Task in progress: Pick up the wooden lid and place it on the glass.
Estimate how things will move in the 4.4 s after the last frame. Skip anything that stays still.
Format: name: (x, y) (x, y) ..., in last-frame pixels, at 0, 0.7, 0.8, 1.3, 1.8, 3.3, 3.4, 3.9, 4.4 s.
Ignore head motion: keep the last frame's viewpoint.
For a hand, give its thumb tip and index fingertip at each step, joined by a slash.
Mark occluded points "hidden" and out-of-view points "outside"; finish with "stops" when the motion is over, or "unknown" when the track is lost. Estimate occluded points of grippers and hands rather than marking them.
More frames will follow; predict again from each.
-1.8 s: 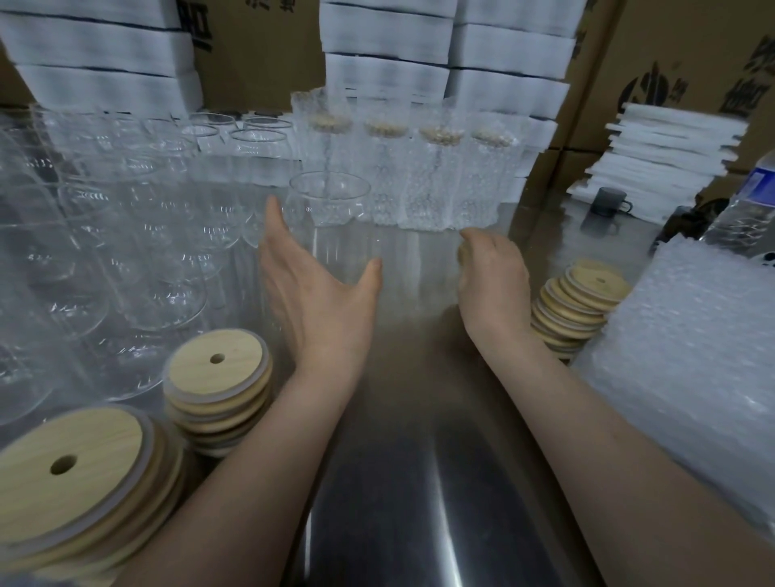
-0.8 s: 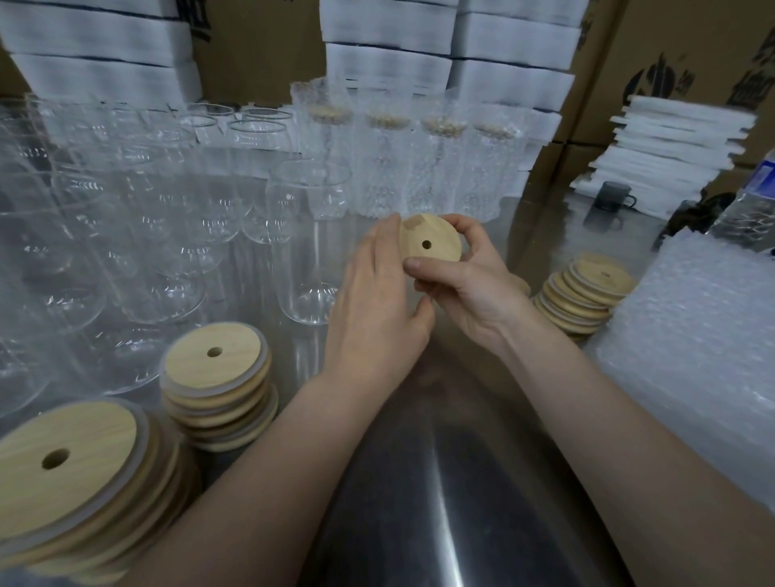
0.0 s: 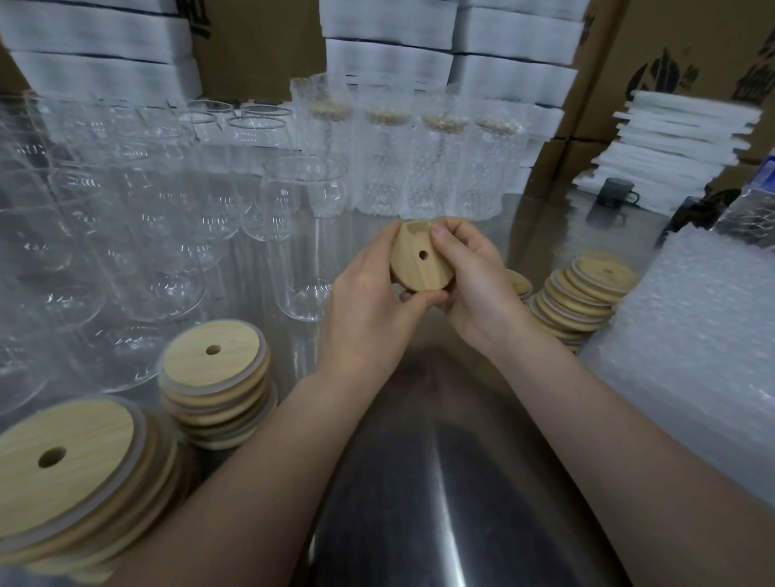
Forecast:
round wooden lid with a hole: (423, 255) (418, 251) (422, 255) (419, 255) (414, 256) (415, 228) (431, 224) (452, 253) (467, 233)
clear can-shaped glass: (309, 240) (309, 240) (309, 240) (309, 240) (309, 240) (309, 240) (309, 240) (309, 240) (365, 232)
left hand: (446, 292)/(396, 216) (431, 281)/(386, 211) (442, 284)/(392, 214) (398, 232)/(416, 231) (383, 241)/(409, 211) (370, 235)/(371, 179) (361, 241)/(348, 172) (371, 244)/(249, 202) (366, 273)/(315, 196)
right hand: (430, 225)/(422, 230) (392, 267)/(405, 227) (399, 249)/(416, 231) (418, 234)/(392, 221) (397, 243)/(409, 234) (424, 217)/(411, 203) (440, 212)/(425, 204) (463, 223)/(437, 234) (483, 203)/(460, 188)

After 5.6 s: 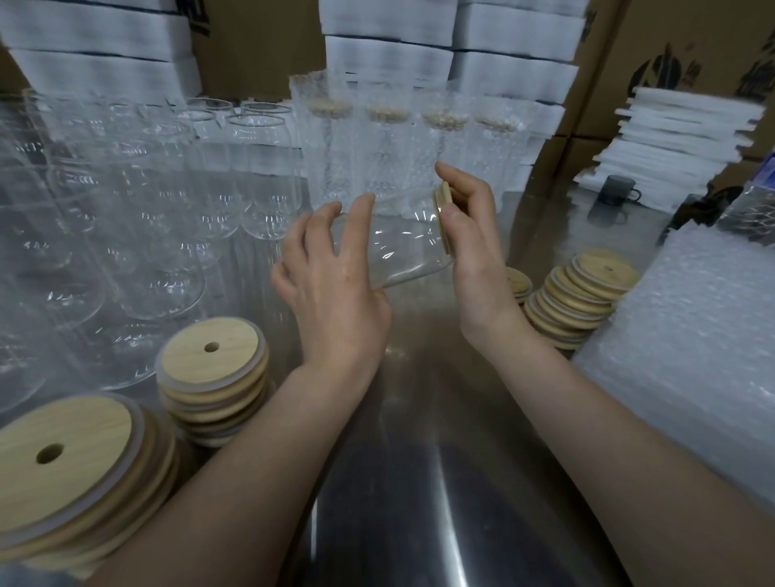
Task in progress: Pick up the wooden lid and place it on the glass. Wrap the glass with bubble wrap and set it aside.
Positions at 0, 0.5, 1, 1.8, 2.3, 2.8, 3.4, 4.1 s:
round wooden lid with a hole: (444, 218) (432, 193) (317, 163) (292, 158) stops
clear can-shaped glass: (390, 241) (389, 230) (321, 237) (297, 239) stops
bubble wrap pouch: hidden hidden hidden hidden (541, 191) (424, 292) (417, 294) (425, 250)
left hand: (357, 286)/(359, 197) (399, 279)/(348, 195) (364, 249)/(271, 216) (355, 247)/(252, 179) (460, 249)/(421, 184) (405, 285)/(418, 276) (400, 288)/(403, 247) (382, 281)/(389, 302)
right hand: (443, 207)/(431, 170) (461, 182)/(462, 138) (643, 277)/(639, 238) (647, 283)/(631, 244) (565, 147)/(562, 79) (407, 224)/(412, 192) (413, 281)/(387, 226) (477, 203)/(465, 190)

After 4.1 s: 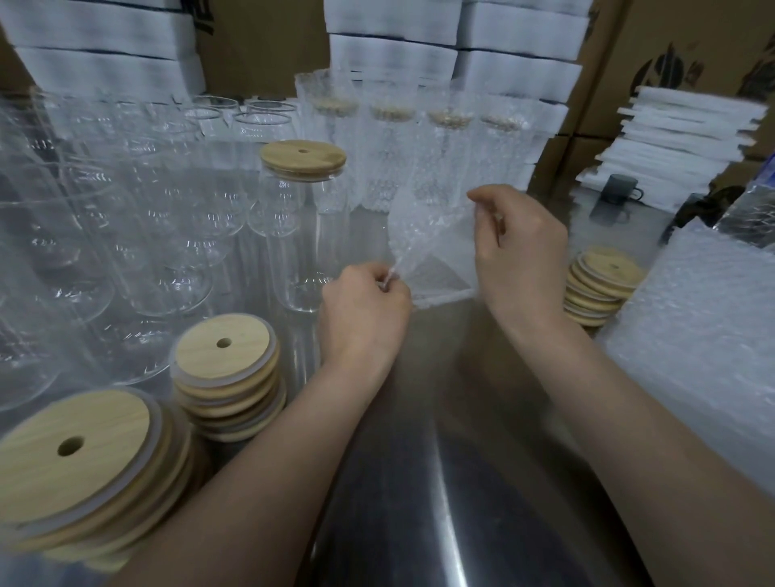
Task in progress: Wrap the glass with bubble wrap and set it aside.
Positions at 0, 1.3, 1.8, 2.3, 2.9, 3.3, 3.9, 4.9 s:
round wooden lid with a hole: (303, 157) (523, 105) (546, 114) (551, 128) (510, 129) (477, 144) (521, 118) (437, 157)
clear can-shaped glass: (308, 240) (443, 192) (476, 200) (468, 200) (440, 199) (435, 209) (458, 196) (421, 224)
bubble wrap pouch: (434, 248) (425, 263) (424, 259) (428, 240) (411, 238) (422, 228) stops
left hand: (391, 278)/(397, 300) (386, 238)/(398, 281) (372, 234)/(392, 273) (402, 259)/(408, 258) (437, 263)/(362, 201) (446, 250)/(366, 190) (430, 296)/(345, 194) (463, 266)/(398, 200)
right hand: (485, 201)/(473, 189) (478, 138)/(511, 114) (471, 161)/(559, 113) (476, 170)/(555, 143) (445, 186)/(530, 134) (420, 208)/(498, 148) (456, 177)/(539, 122) (417, 203)/(453, 148)

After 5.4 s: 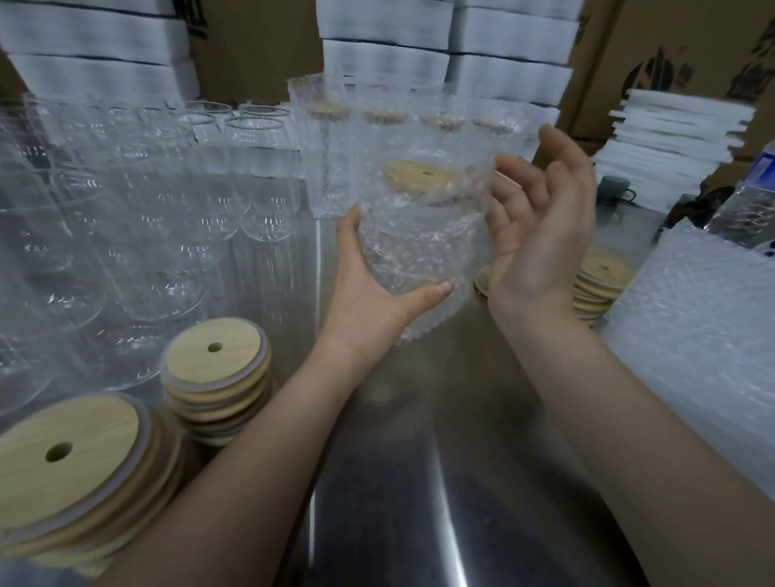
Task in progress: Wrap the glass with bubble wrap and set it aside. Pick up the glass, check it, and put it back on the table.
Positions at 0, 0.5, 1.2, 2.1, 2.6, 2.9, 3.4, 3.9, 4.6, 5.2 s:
round wooden lid with a hole: (421, 179) (403, 180) (418, 180) (424, 187) (423, 197) (418, 189) (405, 177) (404, 166) (523, 140) (507, 131)
clear can-shaped glass: (414, 251) (403, 256) (409, 258) (413, 265) (413, 272) (410, 267) (406, 260) (394, 245) (495, 197) (486, 184)
bubble wrap pouch: (419, 244) (404, 247) (409, 235) (415, 235) (413, 253) (410, 256) (407, 253) (394, 237) (492, 193) (486, 181)
left hand: (452, 285)/(373, 209) (418, 215)/(375, 189) (361, 301)/(366, 269) (382, 174)/(350, 184) (355, 181)/(320, 191) (348, 191)/(353, 163) (349, 210)/(350, 188) (346, 211)/(352, 177) (369, 272)/(393, 257) (370, 280)/(396, 269)
right hand: (544, 165)/(537, 131) (447, 190)/(429, 176) (466, 186)/(462, 182) (463, 165)/(476, 177) (468, 173)/(485, 194) (463, 191)/(481, 181) (441, 196)/(444, 170) (352, 215)/(406, 173) (483, 146)/(544, 155) (472, 144)/(534, 143)

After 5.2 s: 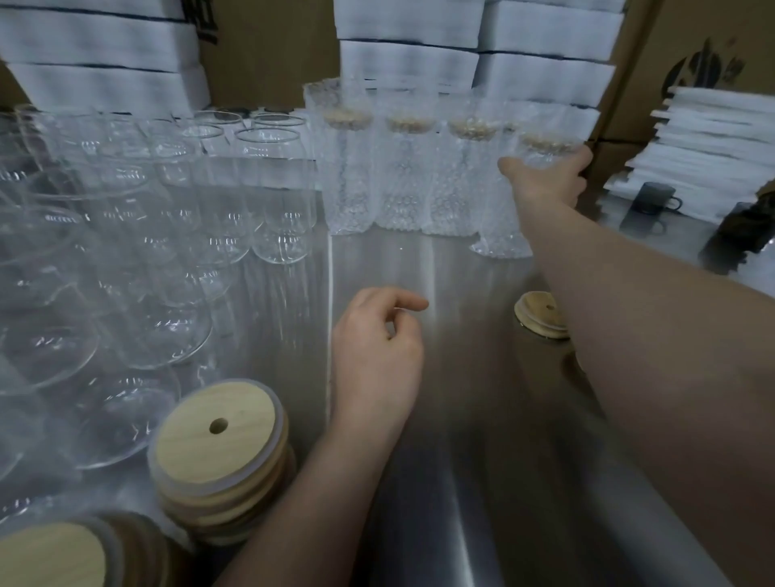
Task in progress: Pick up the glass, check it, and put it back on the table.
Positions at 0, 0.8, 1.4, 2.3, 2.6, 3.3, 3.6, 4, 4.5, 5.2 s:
clear can-shaped glass: (276, 196) (263, 198) (336, 216) (478, 273) (497, 291) (471, 309) (447, 294) (460, 277) (462, 313) (454, 273)
left hand: (395, 319)/(427, 308) (393, 308)/(399, 327) (366, 310)/(323, 253) (498, 326)/(411, 222) (499, 352)/(434, 233) (405, 336)/(437, 239) (429, 321)/(400, 229) (450, 317)/(376, 228) (418, 331)/(409, 233) (492, 310)/(378, 201)
right hand: (504, 156)/(573, 153) (260, 187)/(269, 131) (321, 204)/(366, 179) (489, 244)/(503, 207) (509, 237)/(497, 202) (512, 230)/(503, 241) (513, 225)/(498, 216) (497, 264)/(469, 193) (508, 244)/(521, 238) (519, 218)/(486, 184)

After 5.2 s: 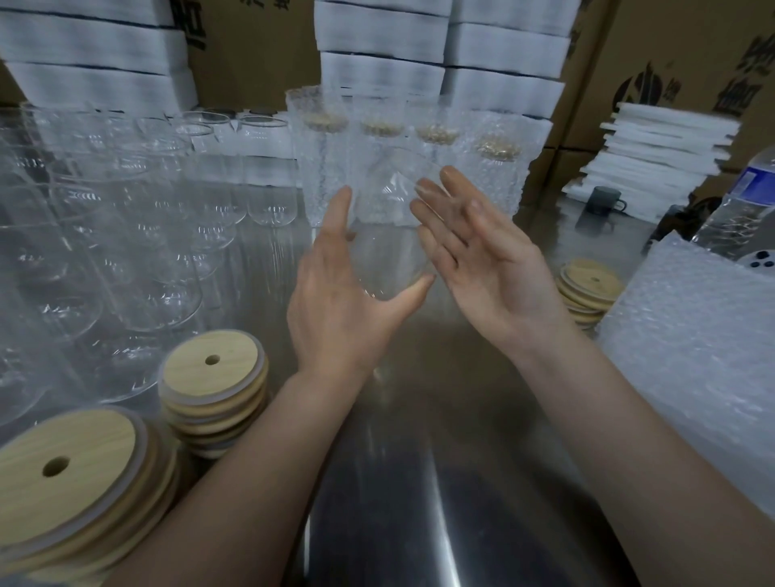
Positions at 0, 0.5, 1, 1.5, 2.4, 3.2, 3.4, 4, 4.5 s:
clear can-shaped glass: (390, 226) (406, 261) (439, 263) (420, 272) (412, 282) (408, 275) (408, 276) (418, 279) (410, 276)
left hand: (439, 275)/(348, 186) (420, 254)/(379, 222) (422, 232)/(420, 252) (443, 246)/(396, 231) (458, 240)/(396, 222) (355, 226)/(358, 200) (361, 227)/(368, 208) (410, 217)/(412, 229) (341, 217)/(409, 246)
right hand: (459, 202)/(436, 175) (432, 223)/(445, 171) (484, 193)/(425, 205) (464, 205)/(444, 187) (445, 220)/(437, 205) (459, 206)/(411, 202) (453, 207)/(403, 214) (466, 212)/(422, 233) (422, 245)/(427, 239)

